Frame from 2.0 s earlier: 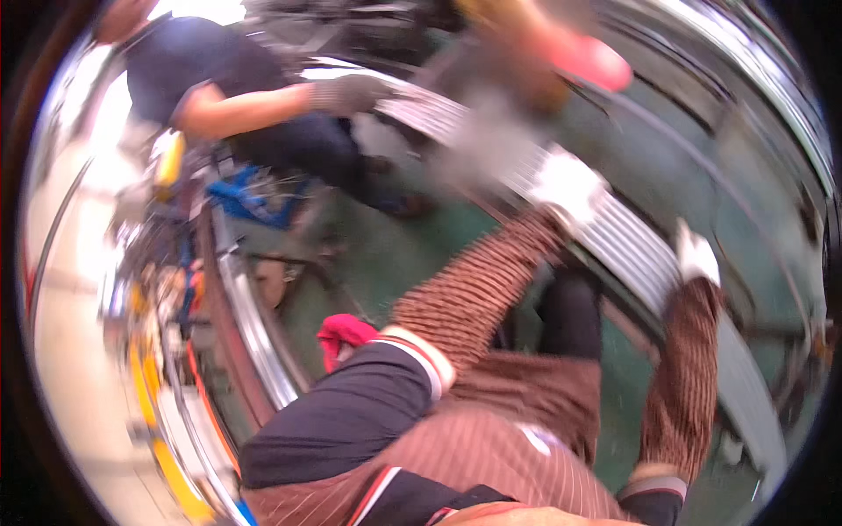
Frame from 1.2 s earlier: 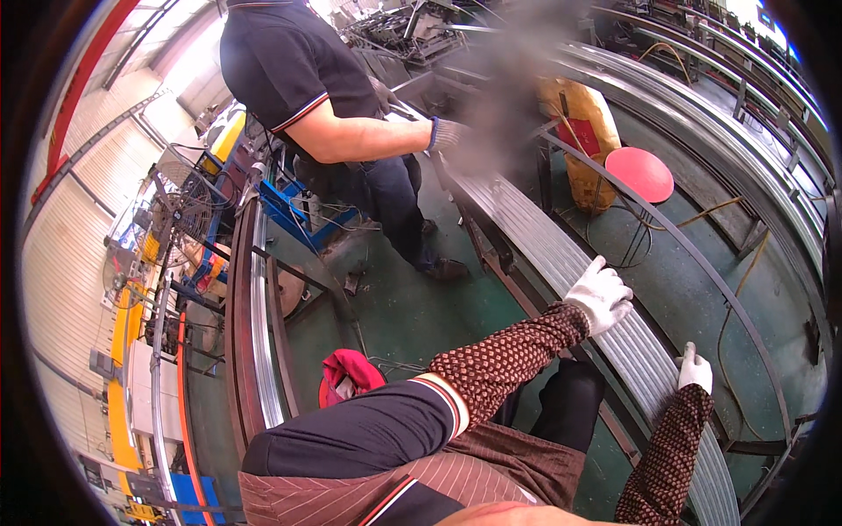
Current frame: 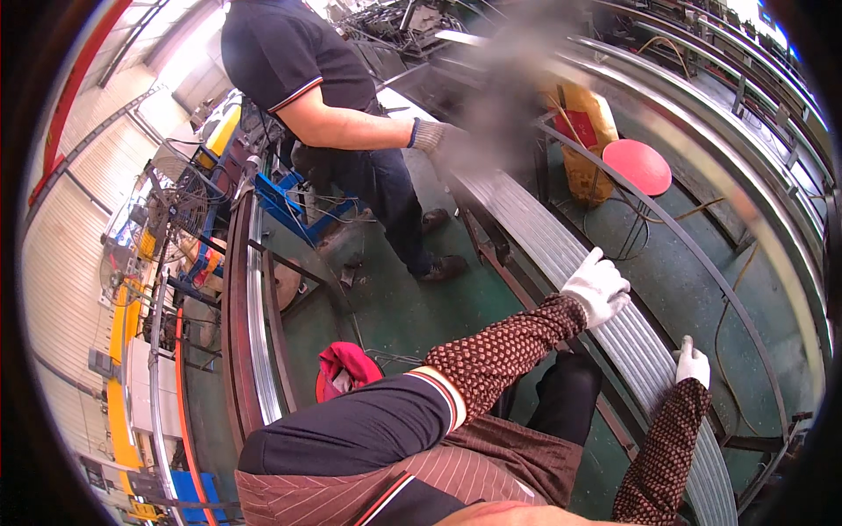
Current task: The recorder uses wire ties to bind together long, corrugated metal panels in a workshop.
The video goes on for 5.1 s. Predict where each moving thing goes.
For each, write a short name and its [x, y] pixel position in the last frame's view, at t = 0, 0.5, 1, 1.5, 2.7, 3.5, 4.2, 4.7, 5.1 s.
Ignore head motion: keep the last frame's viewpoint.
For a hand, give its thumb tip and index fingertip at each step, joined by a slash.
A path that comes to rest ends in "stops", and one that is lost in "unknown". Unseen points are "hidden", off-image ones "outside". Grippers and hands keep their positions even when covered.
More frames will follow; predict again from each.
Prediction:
long silver metal channel strip: hidden [766, 378] [766, 378] [766, 378] [665, 233] [637, 301] [636, 295] [641, 300] [646, 296]
right hand: [688, 334]/[680, 356] [686, 338]/[681, 355] [686, 335]/[678, 353] [685, 336]/[681, 352] [702, 314]/[723, 289] [680, 356]/[679, 359] [690, 340]/[691, 343] [677, 341]/[685, 352] [687, 341]/[692, 349]

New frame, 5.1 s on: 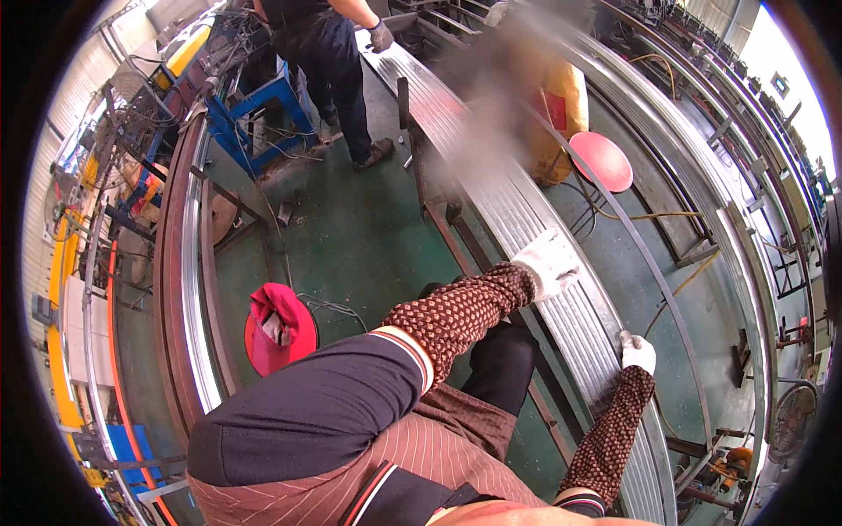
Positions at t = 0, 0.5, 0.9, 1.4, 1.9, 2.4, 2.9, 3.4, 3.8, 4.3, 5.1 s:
right hand: [623, 333]/[626, 342] [622, 329]/[625, 337] [638, 326]/[638, 334] [640, 328]/[636, 335] [646, 326]/[642, 333] [635, 326]/[636, 338] [636, 327]/[635, 338] [637, 327]/[634, 336] [637, 327]/[635, 335] [639, 326]/[636, 335] [650, 315]/[674, 298]

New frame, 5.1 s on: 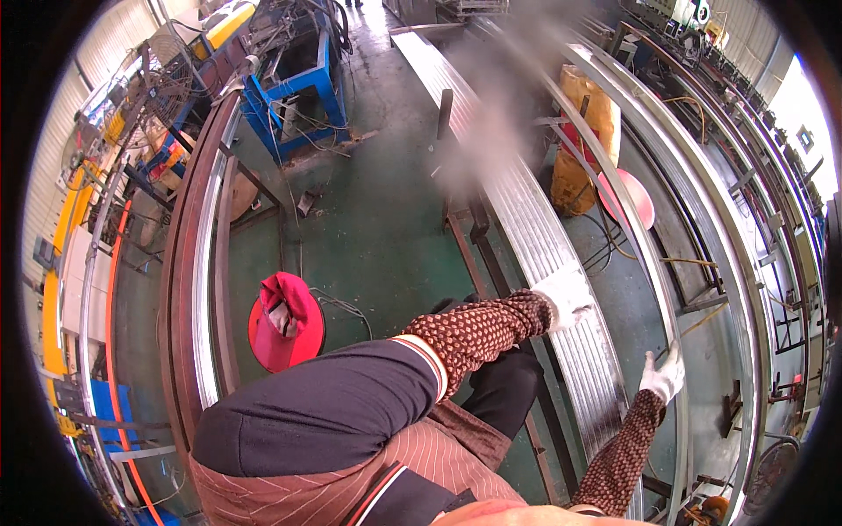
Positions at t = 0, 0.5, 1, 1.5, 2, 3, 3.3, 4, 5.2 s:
long silver metal channel strip: [649, 259] [643, 255] [609, 310] [608, 300] [599, 316] [597, 325] [599, 326] hidden hidden
right hand: [653, 357]/[679, 343] [662, 349]/[673, 337] [639, 400]/[640, 405] [631, 369]/[639, 366] [619, 367]/[622, 380] [628, 356]/[621, 375] [627, 357]/[623, 374] [629, 355]/[619, 371] [629, 355]/[614, 370]

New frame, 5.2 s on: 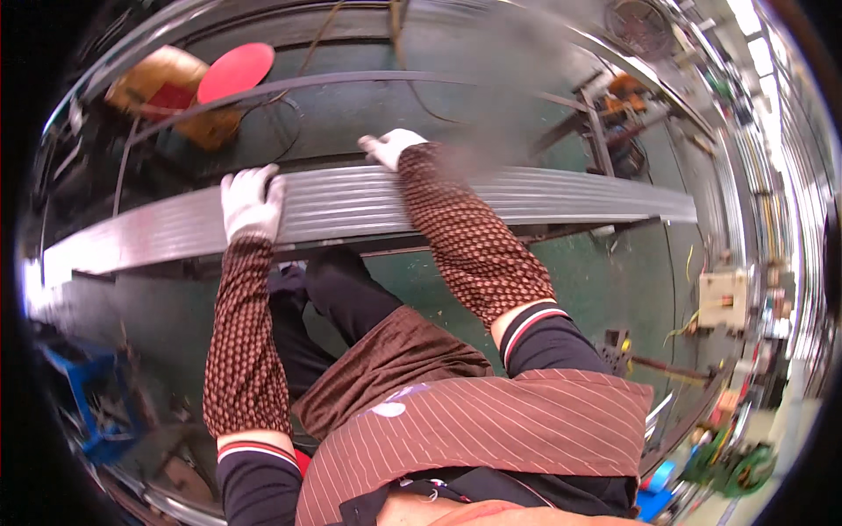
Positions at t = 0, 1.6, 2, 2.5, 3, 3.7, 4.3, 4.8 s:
long silver metal channel strip: hidden hidden hidden hidden hidden hidden [342, 84] [300, 113]
right hand: [362, 139]/[377, 157] [365, 137]/[380, 144] [365, 137]/[378, 144] [365, 137]/[379, 145] [364, 138]/[380, 145] [365, 140]/[380, 146] [360, 142]/[370, 126] [386, 122]/[384, 96]

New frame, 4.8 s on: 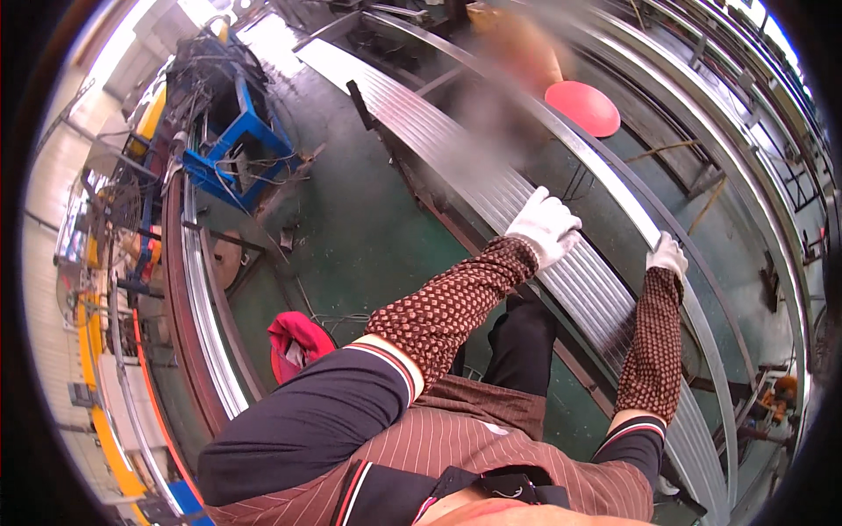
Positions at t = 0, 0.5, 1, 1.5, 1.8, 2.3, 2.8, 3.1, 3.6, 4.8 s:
long silver metal channel strip: [612, 185] [618, 228] [602, 256] [651, 288] stops
left hand: [578, 239]/[576, 227] [578, 239]/[575, 228] [576, 240]/[575, 228] [566, 208]/[569, 197] stops
right hand: [653, 254]/[667, 235] [674, 311]/[679, 320] [610, 265]/[621, 275] [621, 235]/[618, 250] stops

